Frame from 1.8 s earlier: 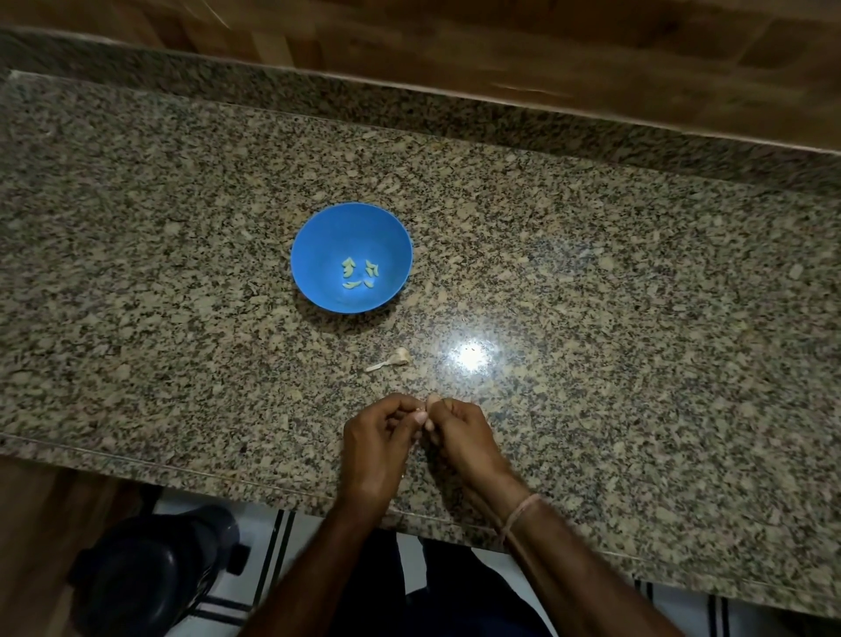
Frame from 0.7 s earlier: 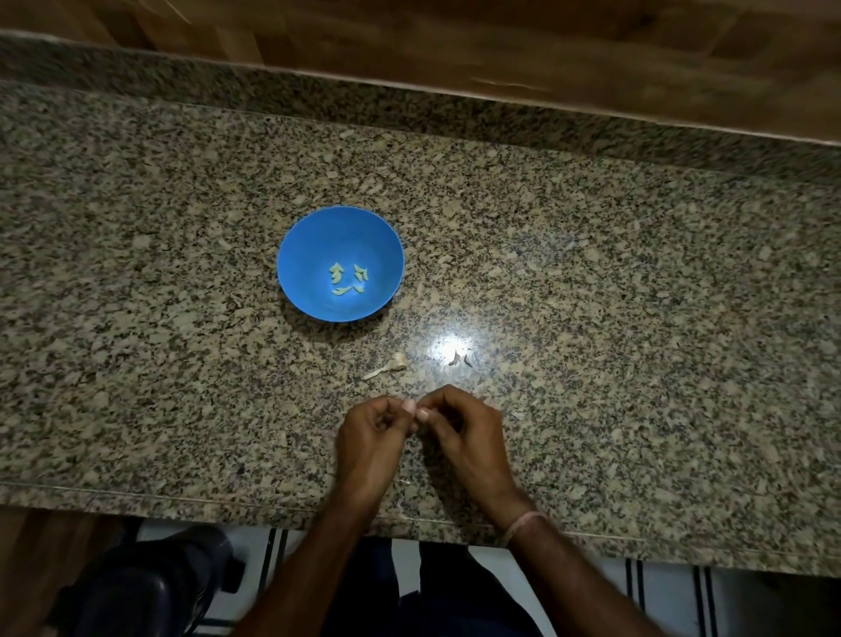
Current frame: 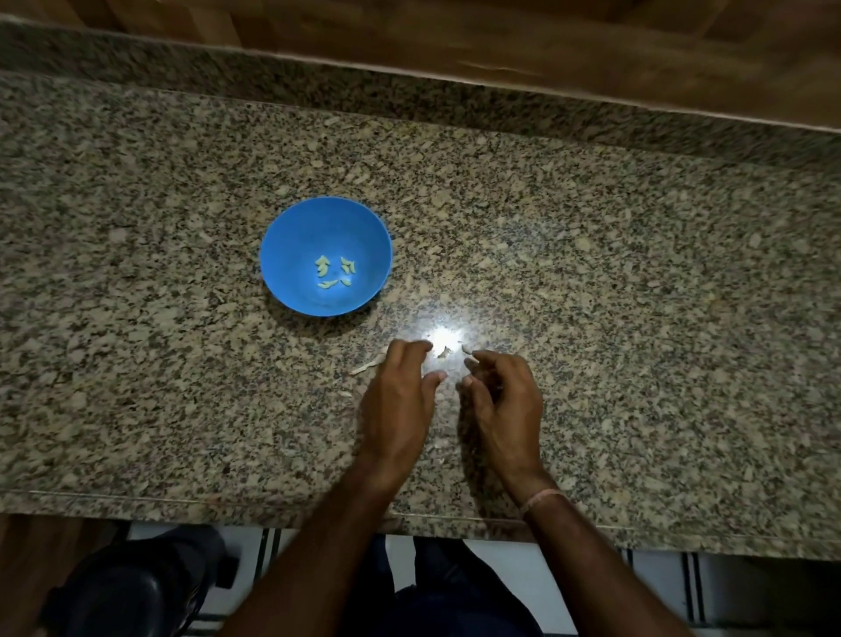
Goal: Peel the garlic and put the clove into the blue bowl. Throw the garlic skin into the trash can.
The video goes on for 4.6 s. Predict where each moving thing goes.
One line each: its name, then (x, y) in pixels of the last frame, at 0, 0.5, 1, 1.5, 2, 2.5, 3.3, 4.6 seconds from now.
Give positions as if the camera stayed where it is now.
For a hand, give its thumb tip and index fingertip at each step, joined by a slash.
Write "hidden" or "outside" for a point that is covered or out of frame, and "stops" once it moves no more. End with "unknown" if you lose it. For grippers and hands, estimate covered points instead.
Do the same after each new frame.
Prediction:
papery garlic skin scraps: (456, 352) (462, 349) (332, 427) outside hidden hidden hidden hidden
left hand: (438, 372)/(429, 343) (439, 361)/(444, 366) (293, 439)/(290, 450) outside outside outside (201, 488)/(191, 454) (392, 374)/(397, 351)
right hand: (472, 376)/(473, 353) (462, 351)/(462, 348) (340, 420)/(342, 429) outside outside outside (233, 478)/(214, 457) (420, 386)/(418, 353)

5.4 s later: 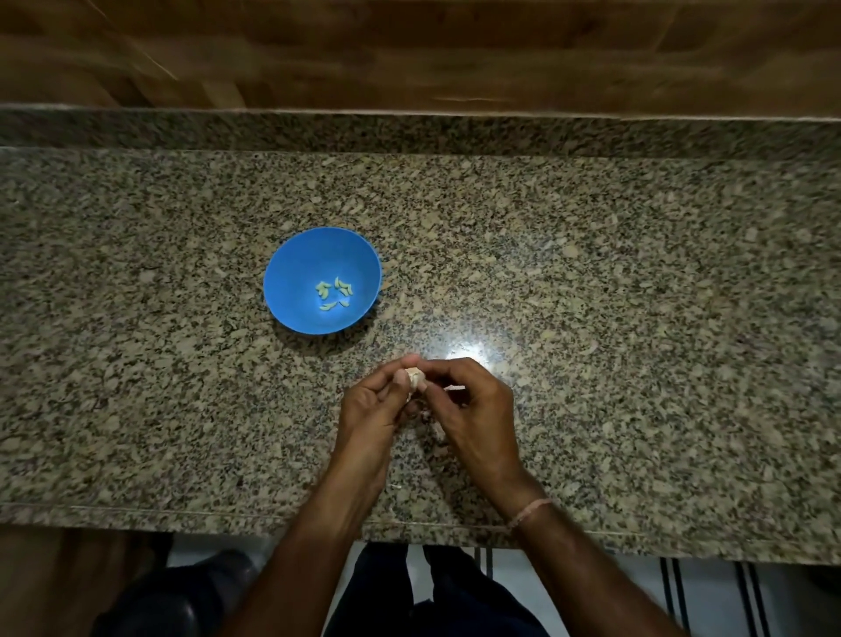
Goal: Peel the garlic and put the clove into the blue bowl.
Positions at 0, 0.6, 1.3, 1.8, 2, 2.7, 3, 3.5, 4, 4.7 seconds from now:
garlic bulb with dry stem: (415, 380) (427, 393) (419, 404) (399, 387) (381, 378) stops
small garlic clove: hidden hidden hidden (418, 388) (421, 405) (415, 434) (400, 426) (409, 420) stops
left hand: (409, 372)/(418, 360) (425, 393)/(425, 382) (424, 408)/(419, 394) (406, 387)/(399, 379) (392, 385)/(388, 367) (402, 430)/(392, 427) (397, 409)/(399, 428) (400, 408)/(404, 432) (408, 417)/(418, 428) (404, 411)/(414, 437)
right hand: (420, 379)/(420, 365) (429, 392)/(429, 388) (422, 403)/(426, 406) (422, 392)/(416, 389) (429, 409)/(425, 410) (433, 435)/(422, 435) (402, 434)/(401, 433) (408, 412)/(406, 435) (425, 413)/(428, 430) (422, 405)/(428, 434)

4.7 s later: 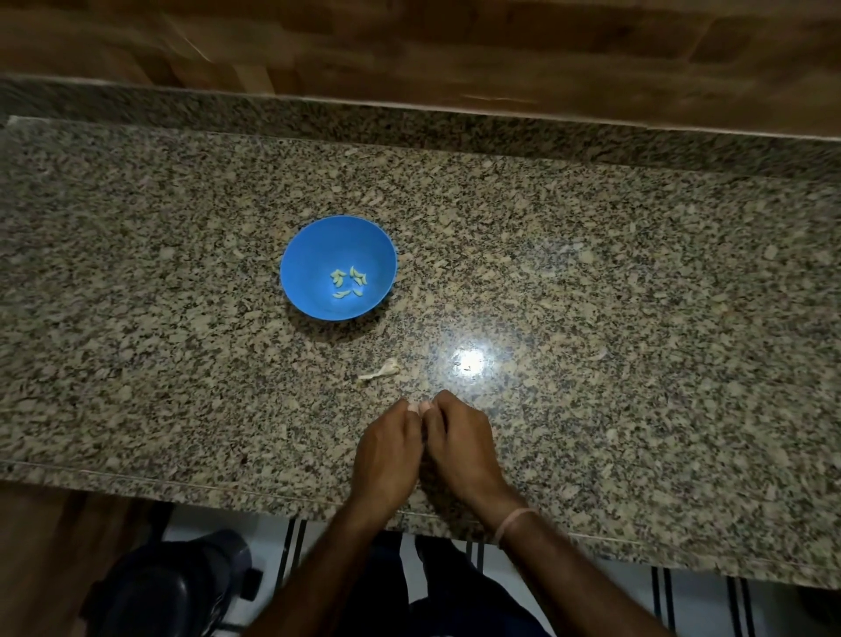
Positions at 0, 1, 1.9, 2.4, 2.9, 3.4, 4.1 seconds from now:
small garlic clove: (420, 408) (410, 410) (400, 414) (406, 401) (412, 401) (409, 402) (420, 393)
left hand: (410, 402)/(418, 428) (401, 403)/(412, 437) (394, 409)/(395, 423) (397, 389)/(403, 403) (398, 394)/(407, 385) (397, 405)/(401, 396) (396, 407)/(409, 389)
right hand: (428, 397)/(433, 425) (418, 403)/(424, 428) (410, 408)/(407, 431) (411, 400)/(406, 397) (413, 399)/(412, 403) (407, 401)/(409, 398) (423, 395)/(423, 392)

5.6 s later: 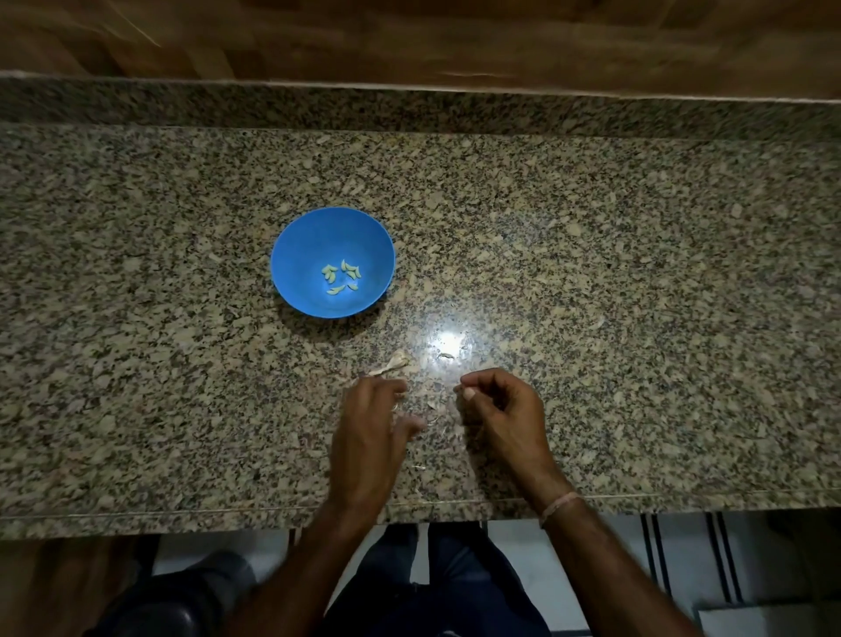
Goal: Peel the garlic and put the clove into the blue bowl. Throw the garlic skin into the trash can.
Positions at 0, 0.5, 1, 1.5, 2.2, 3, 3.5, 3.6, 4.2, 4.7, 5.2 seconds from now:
papery garlic skin scraps: (447, 355) (447, 355) (442, 369) (464, 392) (224, 547) hidden hidden hidden hidden hidden hidden
left hand: (420, 415)/(404, 386) (430, 403)/(437, 408) (380, 425)/(391, 417) (393, 410)/(394, 402) outside outside outside outside outside (278, 477)/(264, 444) (364, 390)/(357, 394)
right hand: (471, 393)/(464, 384) (471, 393)/(471, 368) (459, 369)/(457, 371) (501, 405)/(482, 401) (188, 597)/(186, 625) outside outside outside outside (302, 468)/(291, 450) (433, 367)/(421, 328)

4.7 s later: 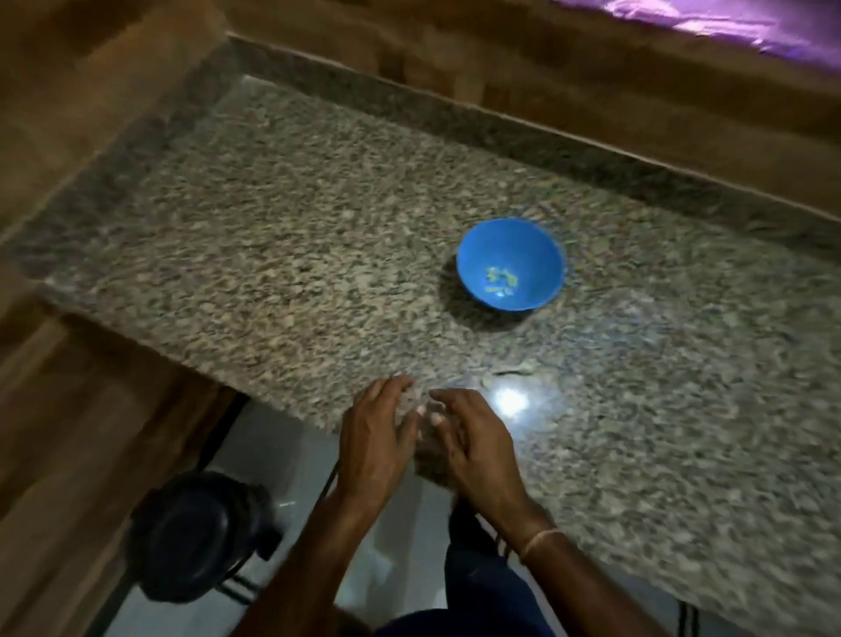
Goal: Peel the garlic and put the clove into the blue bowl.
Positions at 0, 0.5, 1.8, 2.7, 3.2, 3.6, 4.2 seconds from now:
garlic bulb with dry stem: (519, 369) (519, 369) (558, 361) (580, 378) (562, 386) (560, 386) (543, 358)
left hand: (410, 412)/(407, 381) (494, 377)/(489, 377) (554, 360)/(568, 355) (586, 382)/(586, 374) (572, 391)/(576, 380) (571, 384)/(568, 377) (571, 379)/(563, 378)
right hand: (440, 410)/(433, 394) (556, 386)/(557, 348) (572, 362)/(575, 346) (598, 370)/(603, 374) (575, 385)/(581, 388) (578, 381)/(575, 379) (585, 403)/(585, 402)

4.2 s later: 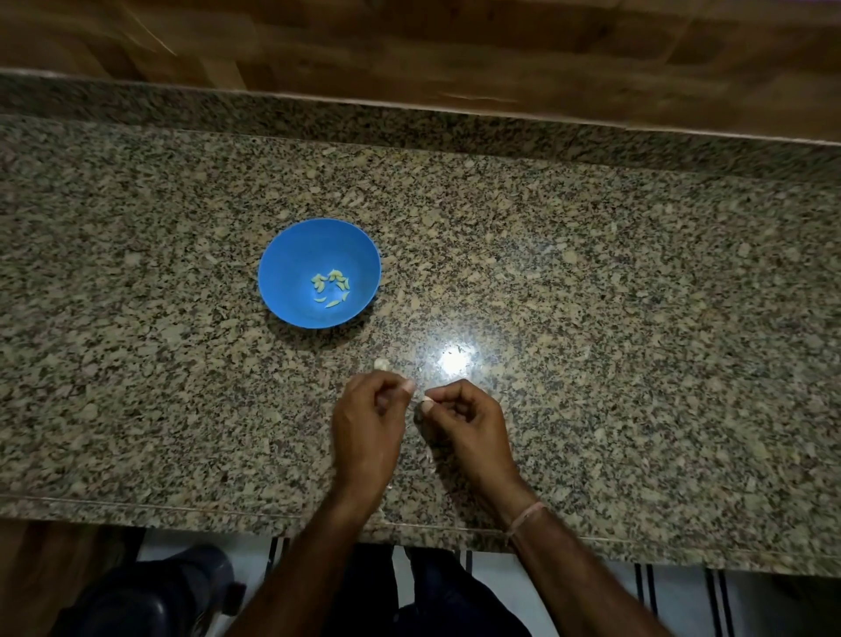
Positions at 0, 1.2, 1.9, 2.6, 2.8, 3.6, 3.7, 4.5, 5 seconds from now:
small garlic clove: (426, 399) hidden (404, 430) (403, 413) (405, 411) stops
left hand: (408, 383)/(403, 383) (404, 441)/(388, 409) (399, 421)/(394, 435) (394, 407)/(396, 426) (401, 408)/(410, 435) (398, 410)/(397, 439) (396, 406)/(394, 431) (398, 404)/(407, 424) (400, 401)/(408, 416)
right hand: (429, 403)/(429, 402) (437, 431)/(424, 430) (404, 431)/(402, 442) (402, 409)/(411, 436) (413, 410)/(415, 430) (412, 404)/(421, 428) (411, 405)/(416, 435) (416, 404)/(419, 424) (420, 399)/(424, 424)

